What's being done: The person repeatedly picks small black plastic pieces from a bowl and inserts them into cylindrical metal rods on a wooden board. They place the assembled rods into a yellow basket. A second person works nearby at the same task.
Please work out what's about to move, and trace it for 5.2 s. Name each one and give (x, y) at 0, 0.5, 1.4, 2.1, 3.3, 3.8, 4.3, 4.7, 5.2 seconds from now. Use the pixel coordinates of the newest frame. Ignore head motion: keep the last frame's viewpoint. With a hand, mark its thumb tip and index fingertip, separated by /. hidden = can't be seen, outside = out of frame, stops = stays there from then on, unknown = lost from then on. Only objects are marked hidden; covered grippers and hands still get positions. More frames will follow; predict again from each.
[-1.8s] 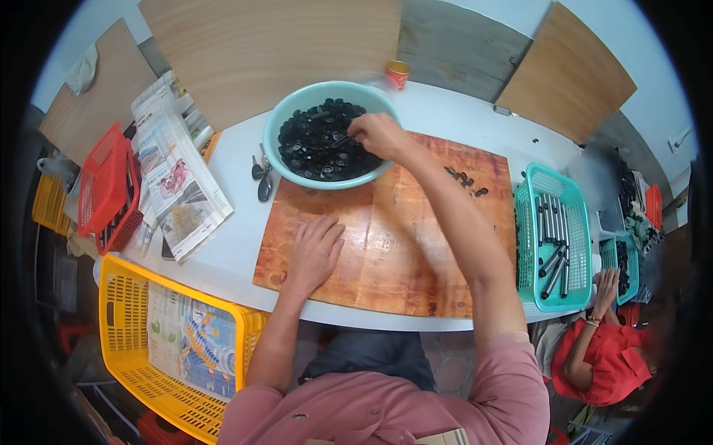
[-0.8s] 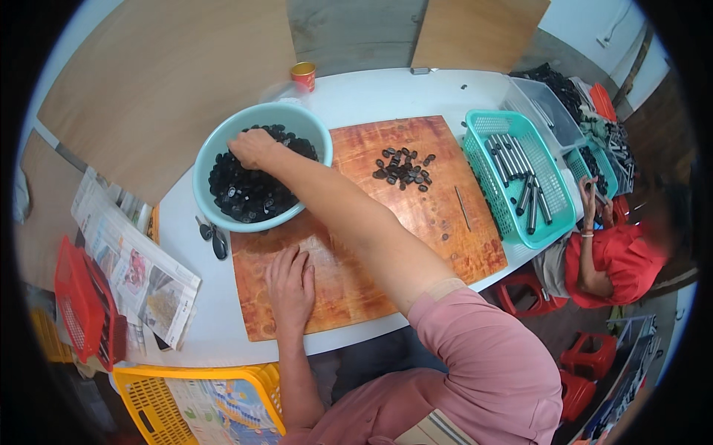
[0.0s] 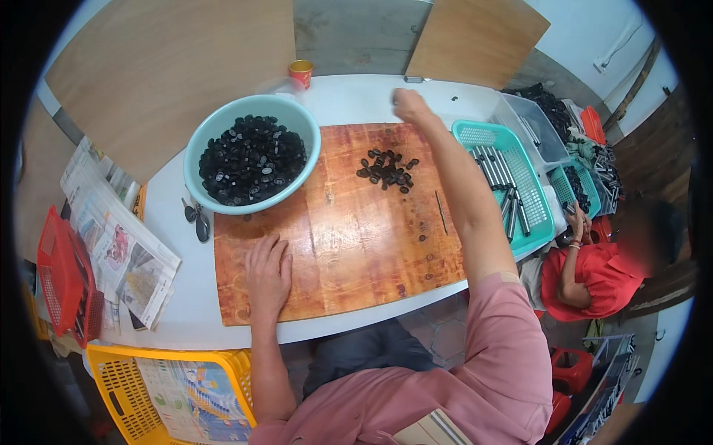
right hand: (397, 107)/(394, 102) (444, 117)/(443, 115) (266, 178)/(247, 187) (262, 147)/(253, 144) (281, 137)/(265, 128) (264, 164)/(247, 145) (250, 157)/(244, 156) (271, 133)/(262, 120) (261, 185)/(241, 163)

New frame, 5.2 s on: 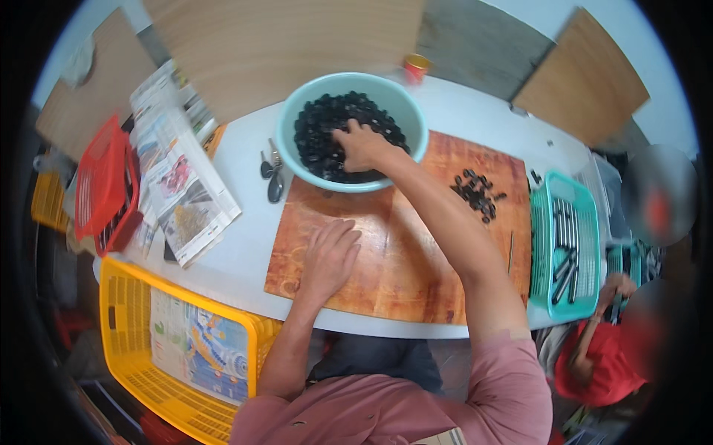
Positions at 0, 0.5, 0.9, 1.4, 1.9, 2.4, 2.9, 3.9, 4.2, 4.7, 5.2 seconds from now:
metal rod with black tip: hidden hidden hidden hidden hidden (560, 213) (560, 213) (560, 213) (560, 213) (575, 200) (585, 189)
bunch of black oval plastic pieces: hidden (332, 134) (411, 99) (463, 187) (459, 190) (452, 186) (461, 186) stops
left hand: (353, 245)/(353, 234) (347, 242)/(348, 231) (346, 242)/(347, 231) (350, 241)/(349, 229) (350, 241)/(349, 228) (352, 242)/(350, 228) (350, 243)/(348, 227) (349, 243)/(348, 228) (347, 244)/(346, 230) (363, 239)/(359, 228) (364, 236)/(360, 224)
right hand: (347, 166)/(332, 137) (335, 147)/(330, 141) (411, 115)/(408, 105) (449, 188)/(451, 175) (466, 201)/(486, 180) (459, 176)/(477, 164) (428, 222)/(459, 195) (447, 242)/(456, 222) (540, 213)/(543, 202) (559, 202)/(563, 197) (600, 194)/(605, 188)

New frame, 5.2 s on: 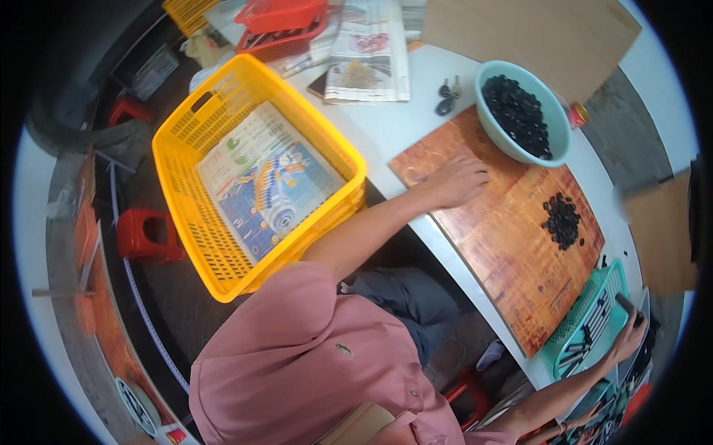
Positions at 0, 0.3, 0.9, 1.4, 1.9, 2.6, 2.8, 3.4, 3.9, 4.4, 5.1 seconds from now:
metal rod with black tip: (627, 306) (558, 267) (522, 241) (521, 215) (519, 222) (528, 242) (537, 227) (537, 220) (538, 217) (535, 199) (537, 225)
small black oval plastic piece: hidden hidden hidden hidden hidden hidden hidden hidden hidden (538, 229) (553, 228)
left hand: (485, 188)/(487, 179) (521, 212)/(524, 212) (526, 244)/(535, 238) (522, 220)/(525, 216) (521, 221)/(523, 219) (533, 239)/(539, 242) (542, 222)/(548, 225) (543, 211)/(548, 214) (543, 207)/(549, 210) (540, 187)/(546, 194) (545, 215)/(552, 217)
right hand: (636, 313)/(641, 315) (588, 274)/(594, 260) (548, 237)/(546, 226) (514, 246)/(524, 238) (533, 253)/(536, 244) (556, 245)/(559, 240) (559, 270)/(560, 269) (550, 252)/(551, 250) (541, 234)/(545, 229) (535, 232)/(544, 227) (549, 230)/(559, 227)

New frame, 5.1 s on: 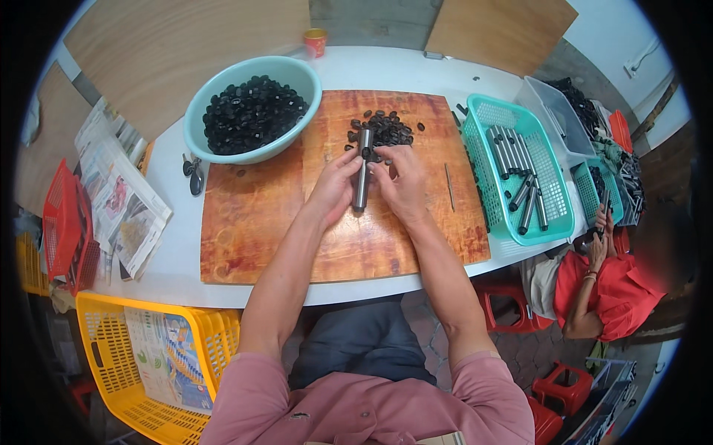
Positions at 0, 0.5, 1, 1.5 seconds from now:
metal rod with black tip: (363, 170) (368, 173) (365, 183) (366, 190)
left hand: (359, 157)/(369, 148) (366, 158)/(376, 147) (363, 156)/(376, 166) (368, 159)/(384, 177)

